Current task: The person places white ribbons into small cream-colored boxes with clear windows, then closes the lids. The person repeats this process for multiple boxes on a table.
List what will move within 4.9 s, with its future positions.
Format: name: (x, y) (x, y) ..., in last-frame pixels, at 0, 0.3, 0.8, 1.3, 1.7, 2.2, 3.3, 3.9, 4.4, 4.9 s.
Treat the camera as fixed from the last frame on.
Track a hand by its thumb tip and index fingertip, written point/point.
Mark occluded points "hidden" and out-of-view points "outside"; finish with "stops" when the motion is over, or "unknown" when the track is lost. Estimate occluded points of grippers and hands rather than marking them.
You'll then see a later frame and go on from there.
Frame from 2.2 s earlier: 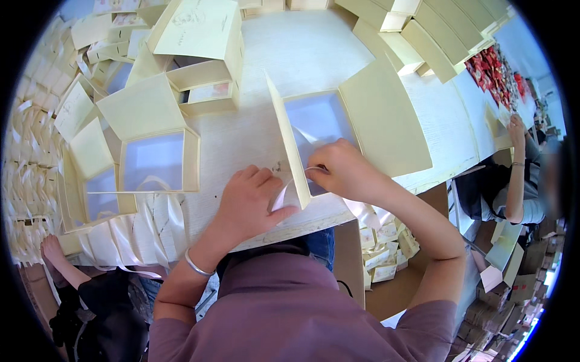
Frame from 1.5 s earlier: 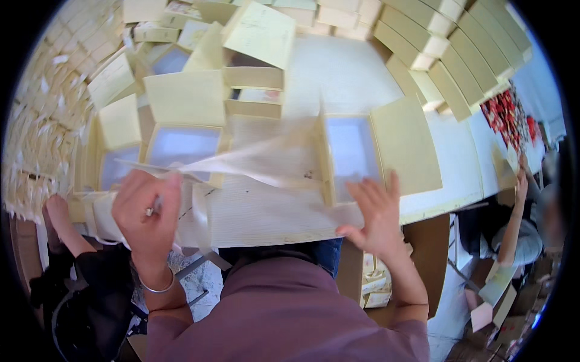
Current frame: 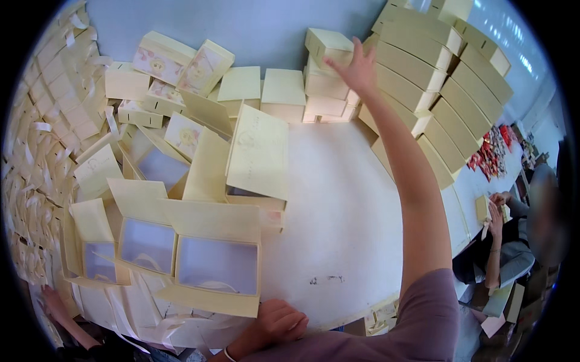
cream gift box with lavender lining: (328, 47) (333, 49) (373, 260) (336, 288) (342, 274) (351, 263) (378, 289) stops
white satin ribbon: hidden hidden hidden hidden hidden (353, 267) (372, 249) (413, 252) (400, 345) (393, 293)
left hand: (306, 317)/(300, 318) (306, 319)/(300, 320) (326, 316)/(320, 315) (352, 271)/(344, 229) (339, 250)/(327, 216) (313, 257)/(304, 225) (386, 288)/(388, 271) (380, 264)/(384, 248) outside (391, 319)/(386, 301)
right hand: (325, 61)/(355, 41) (338, 52)/(357, 45) (370, 216)/(370, 218) (364, 304)/(389, 275) (346, 307)/(360, 283) (406, 262)/(395, 260) (382, 260)/(380, 260) (442, 266)/(433, 276) (511, 256)/(512, 251) (413, 297)/(411, 296)

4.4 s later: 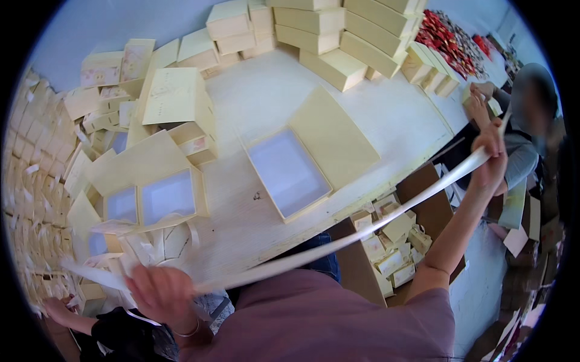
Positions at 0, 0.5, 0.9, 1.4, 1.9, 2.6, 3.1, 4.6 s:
white satin ribbon: (331, 246) (313, 178) (335, 171) (319, 197) (316, 202) (335, 125) (345, 135) (329, 143)
left hand: (123, 278)/(150, 298) (300, 205)/(290, 183) (228, 172)/(196, 142) (245, 189)/(225, 160) (251, 190)/(242, 168) (240, 165)/(241, 167) (232, 160)/(234, 162) (261, 206)/(258, 192)
right hand: (500, 131)/(500, 124) (334, 176)/(333, 176) (284, 133)/(277, 133) (277, 160)/(278, 163) (260, 170)/(262, 172) (502, 89)/(501, 57) (512, 42)/(496, 29) (301, 188)/(304, 191)

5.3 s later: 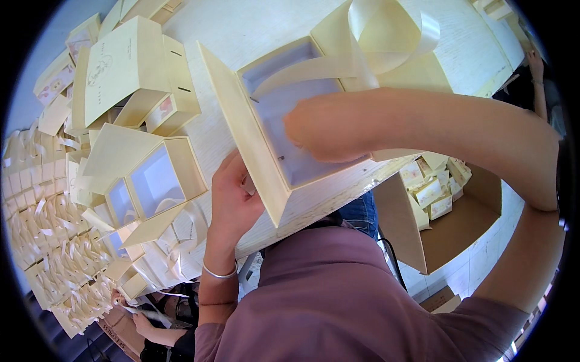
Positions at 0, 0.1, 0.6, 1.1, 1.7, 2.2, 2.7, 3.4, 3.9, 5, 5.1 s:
cream gift box with lavender lining: (297, 110) (298, 111) (297, 110) (297, 110) (297, 108) (292, 104) (306, 129) (148, 203) (152, 206) stops
white satin ribbon: (358, 65) (357, 65) (355, 65) (354, 64) (350, 65) (218, 140) (214, 250) (175, 255) (151, 259) stops
cream gift box with lavender lining: hidden hidden hidden hidden hidden hidden hidden hidden outside (275, 107) (279, 108)
left hand: (278, 183)/(266, 155) (278, 183)/(267, 154) (279, 183)/(269, 155) (273, 182)/(269, 158) (272, 177)/(273, 163) (166, 202)/(160, 188) (174, 292)/(178, 292) (161, 270)/(159, 269) (219, 250)/(215, 252) (308, 161)/(290, 100) (306, 153)/(291, 93)
right hand: (321, 140)/(324, 143) (324, 141)/(327, 144) (323, 137)/(320, 141) (321, 140)/(324, 144) (301, 158)/(308, 155) (309, 206)/(305, 168) (353, 198)/(342, 179) (198, 226)/(177, 219) outside (350, 41)/(338, 30) (346, 42)/(332, 32)

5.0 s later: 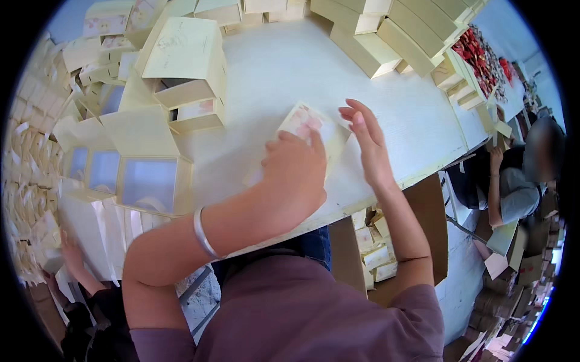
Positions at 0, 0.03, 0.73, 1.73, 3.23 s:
cream gift box with lavender lining: (306, 138) (307, 140) (276, 139) (293, 162) (309, 183)
white satin ribbon: hidden hidden hidden (299, 156) (312, 194)
left hand: (303, 187)/(303, 140) (303, 182)/(305, 137) (263, 151)/(274, 106) (237, 179)/(240, 168) (330, 157)/(321, 144)
right hand: (357, 114)/(349, 105) (355, 114)/(344, 105) (309, 116)/(301, 109) (281, 90)/(290, 86) (325, 148)/(308, 109)

